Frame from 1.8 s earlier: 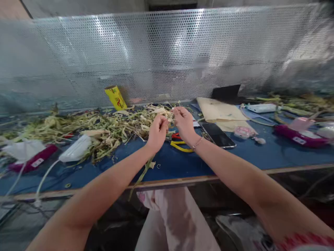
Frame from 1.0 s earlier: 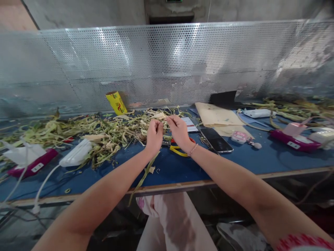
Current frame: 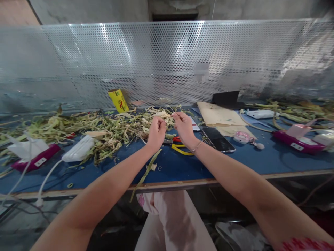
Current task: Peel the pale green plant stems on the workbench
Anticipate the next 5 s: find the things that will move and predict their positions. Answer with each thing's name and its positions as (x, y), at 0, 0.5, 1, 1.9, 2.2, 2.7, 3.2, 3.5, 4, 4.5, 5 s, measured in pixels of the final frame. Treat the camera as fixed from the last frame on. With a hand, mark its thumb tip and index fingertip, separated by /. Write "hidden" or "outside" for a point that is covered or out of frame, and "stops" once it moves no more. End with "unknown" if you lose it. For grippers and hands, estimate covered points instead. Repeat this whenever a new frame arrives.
small pale green stem piece: (169, 117) (165, 117) (165, 121) (166, 121) (165, 121) (166, 121) (168, 121) (168, 121) (166, 121) (163, 122) (166, 121)
left hand: (166, 120)/(162, 125) (160, 118)/(158, 123) (163, 116)/(162, 124) (164, 118)/(162, 125) (163, 117)/(161, 124) (164, 119)/(161, 124) (160, 120)/(164, 120) (168, 121)/(166, 122) (166, 122)/(162, 123) (163, 118)/(159, 121) (167, 124)/(166, 118)
right hand: (173, 114)/(171, 118) (171, 114)/(170, 119) (167, 118)/(170, 125) (168, 118)/(171, 124) (168, 118)/(170, 123) (168, 119)/(170, 124) (169, 118)/(171, 122) (168, 118)/(170, 121) (167, 118)/(169, 120) (171, 117)/(173, 114) (166, 123)/(169, 123)

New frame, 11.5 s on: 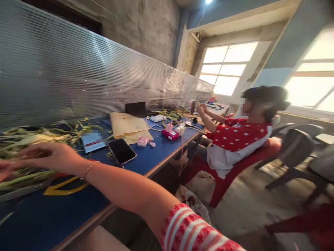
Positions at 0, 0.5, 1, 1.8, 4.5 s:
small pale green stem piece: hidden hidden (13, 168) (28, 167) hidden

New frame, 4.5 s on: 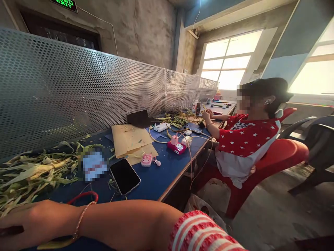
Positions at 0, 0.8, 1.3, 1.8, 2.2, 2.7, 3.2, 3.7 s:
small pale green stem piece: hidden hidden (2, 228) (25, 219) (26, 216) (17, 221) stops

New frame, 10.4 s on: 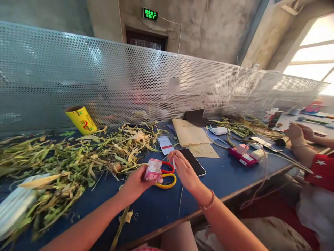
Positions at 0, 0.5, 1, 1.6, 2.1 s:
pink earbud case with charm: (153, 174) (155, 176) (156, 177) (156, 180) (170, 182)
white earbud: hidden hidden hidden (155, 174) (197, 160)
right hand: (173, 155)/(170, 162) (165, 169)/(155, 171) (164, 173)/(155, 165) (160, 175)/(153, 170) (199, 160)/(196, 153)

